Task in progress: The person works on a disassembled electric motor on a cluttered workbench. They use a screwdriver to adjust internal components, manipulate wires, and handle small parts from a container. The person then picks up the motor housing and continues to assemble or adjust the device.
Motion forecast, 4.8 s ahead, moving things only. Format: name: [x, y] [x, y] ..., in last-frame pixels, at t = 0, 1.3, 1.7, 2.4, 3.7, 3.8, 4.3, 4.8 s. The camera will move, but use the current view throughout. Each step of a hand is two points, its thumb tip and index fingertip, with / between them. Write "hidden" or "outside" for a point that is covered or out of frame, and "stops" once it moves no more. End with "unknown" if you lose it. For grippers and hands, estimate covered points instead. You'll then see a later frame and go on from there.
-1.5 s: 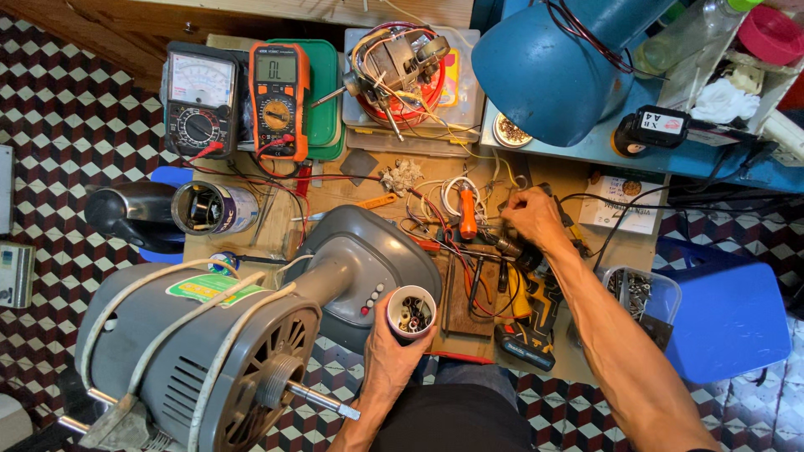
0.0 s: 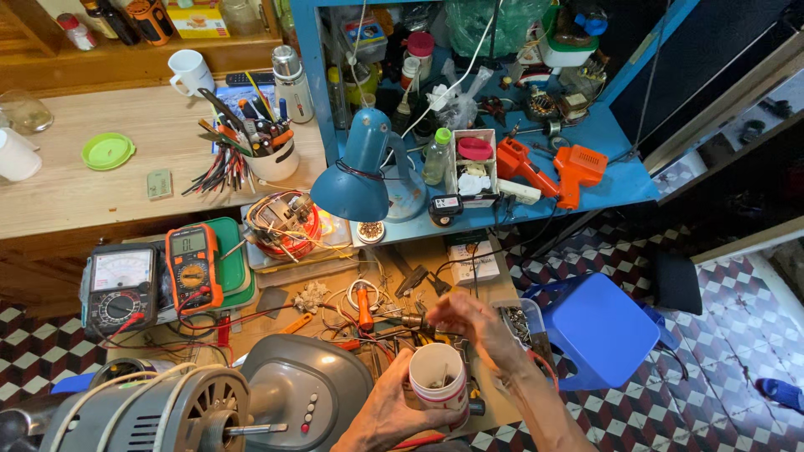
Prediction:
small white plastic jar of metal parts: [437, 375] [351, 323] [346, 335] [356, 340] stops
long steel forceps: hidden [395, 341] [375, 330] [380, 342] [367, 339] [367, 339] [365, 340] [380, 337]
left hand: [455, 415]/[446, 366] [367, 335]/[339, 306] [366, 343]/[335, 317] [372, 351]/[343, 320] stops
right hand: [447, 303]/[430, 311] [410, 378]/[428, 368] [392, 344]/[410, 330] [391, 354]/[402, 334] [393, 347]/[390, 336] [397, 350]/[393, 337] [394, 348]/[393, 339] [399, 343]/[410, 337]

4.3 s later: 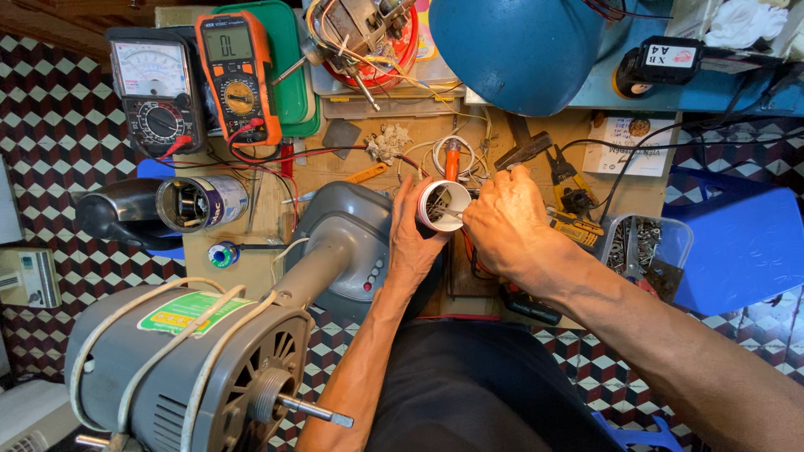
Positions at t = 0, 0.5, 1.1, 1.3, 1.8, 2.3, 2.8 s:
small white plastic jar of metal parts: [443, 206] [444, 202] [451, 192] [456, 192] [454, 202] [458, 202] [470, 210]
long steel forceps: [455, 213] [475, 215] [512, 220] [513, 216] [502, 232] [521, 217] [502, 223]
left hand: [459, 226]/[428, 180] [457, 223]/[425, 176] [470, 213]/[432, 166] [473, 210]/[436, 164] [476, 218]/[437, 176] [480, 221]/[443, 176] [485, 231]/[460, 180]
right hand: [492, 235]/[492, 220] [500, 232]/[516, 226] [535, 259]/[524, 248] [548, 252]/[516, 254] [522, 281]/[539, 236] [540, 260]/[560, 226] [539, 247]/[543, 231]

